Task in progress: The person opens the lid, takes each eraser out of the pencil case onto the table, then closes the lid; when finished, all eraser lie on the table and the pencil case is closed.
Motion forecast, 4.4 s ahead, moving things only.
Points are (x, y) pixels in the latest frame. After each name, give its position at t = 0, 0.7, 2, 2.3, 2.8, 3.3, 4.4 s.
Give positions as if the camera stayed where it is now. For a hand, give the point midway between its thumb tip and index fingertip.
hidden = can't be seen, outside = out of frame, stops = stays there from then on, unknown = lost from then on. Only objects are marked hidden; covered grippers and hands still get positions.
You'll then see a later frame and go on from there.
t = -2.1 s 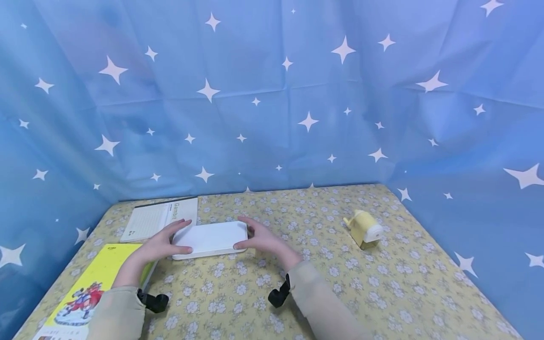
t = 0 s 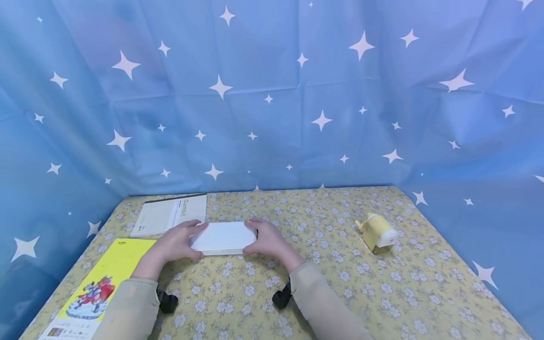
white pencil case: (224, 237) (221, 237) (218, 229) stops
left hand: (212, 240) (208, 233) (196, 227) (196, 228) (198, 228) (200, 229) (203, 233)
right hand: (250, 237) (249, 228) (259, 205) (260, 208) (262, 210) (262, 214) (265, 213)

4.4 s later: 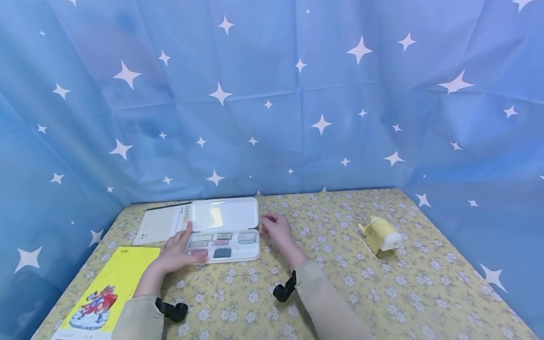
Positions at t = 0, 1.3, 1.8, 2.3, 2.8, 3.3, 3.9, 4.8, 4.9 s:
light blue eraser: (247, 242) (247, 242) (247, 242) (246, 242) (247, 241) (244, 239) (248, 230) (279, 225) (280, 225)
right hand: (267, 218) (255, 238) (255, 238) (253, 239) (254, 240) (250, 239) (253, 229) (284, 223) (286, 224)

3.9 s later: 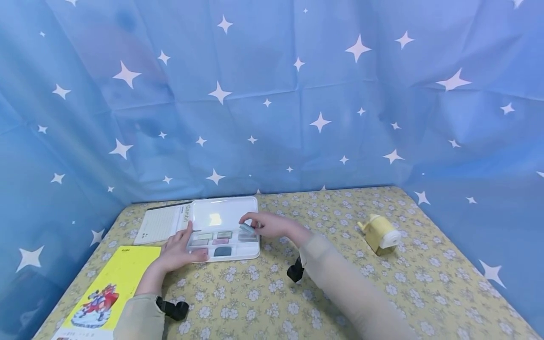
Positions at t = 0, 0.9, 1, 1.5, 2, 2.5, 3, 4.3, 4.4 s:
light blue eraser: (247, 229) (278, 223) (280, 224) (284, 224) (283, 226) (283, 230) (284, 231) stops
right hand: (252, 227) (284, 222) (286, 222) (290, 224) (289, 227) (289, 230) (290, 232) (272, 223) (267, 225)

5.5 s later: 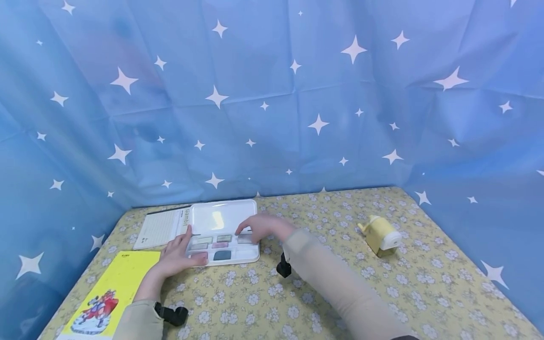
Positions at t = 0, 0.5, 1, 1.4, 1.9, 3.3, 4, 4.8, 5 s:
pale pinkish-white eraser: (245, 239) (244, 239) (243, 239) (244, 239) (243, 239) (251, 233) (273, 224) (292, 221) (294, 223)
right hand: (252, 237) (251, 239) (250, 238) (251, 239) (250, 239) (256, 233) (278, 224) (296, 222) (298, 223)

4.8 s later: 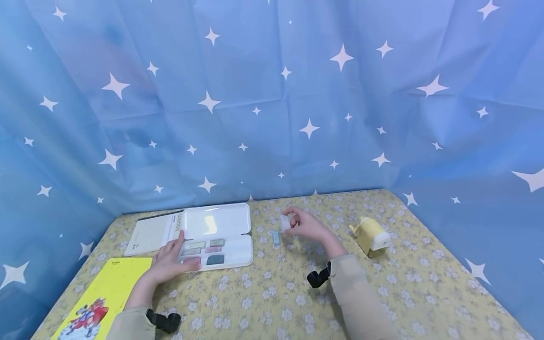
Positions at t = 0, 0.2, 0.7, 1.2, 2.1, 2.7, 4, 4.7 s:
right hand: (289, 224) (291, 226) (292, 230) (292, 233) (292, 234) (291, 235) (245, 227) (225, 238)

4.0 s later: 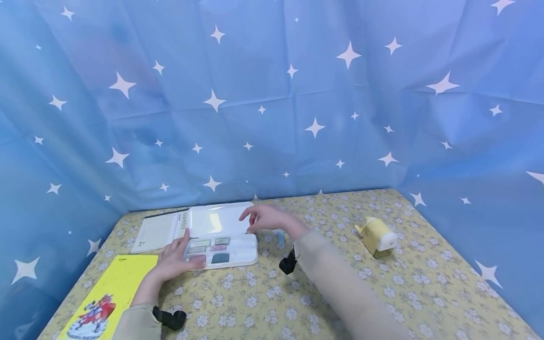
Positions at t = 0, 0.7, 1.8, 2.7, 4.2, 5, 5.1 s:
pale green eraser: (222, 241) (222, 241) (221, 241) (224, 239) (263, 231) (294, 227) (297, 226)
right hand: (250, 226) (229, 237) (228, 244) (233, 239) (268, 231) (299, 227) (302, 227)

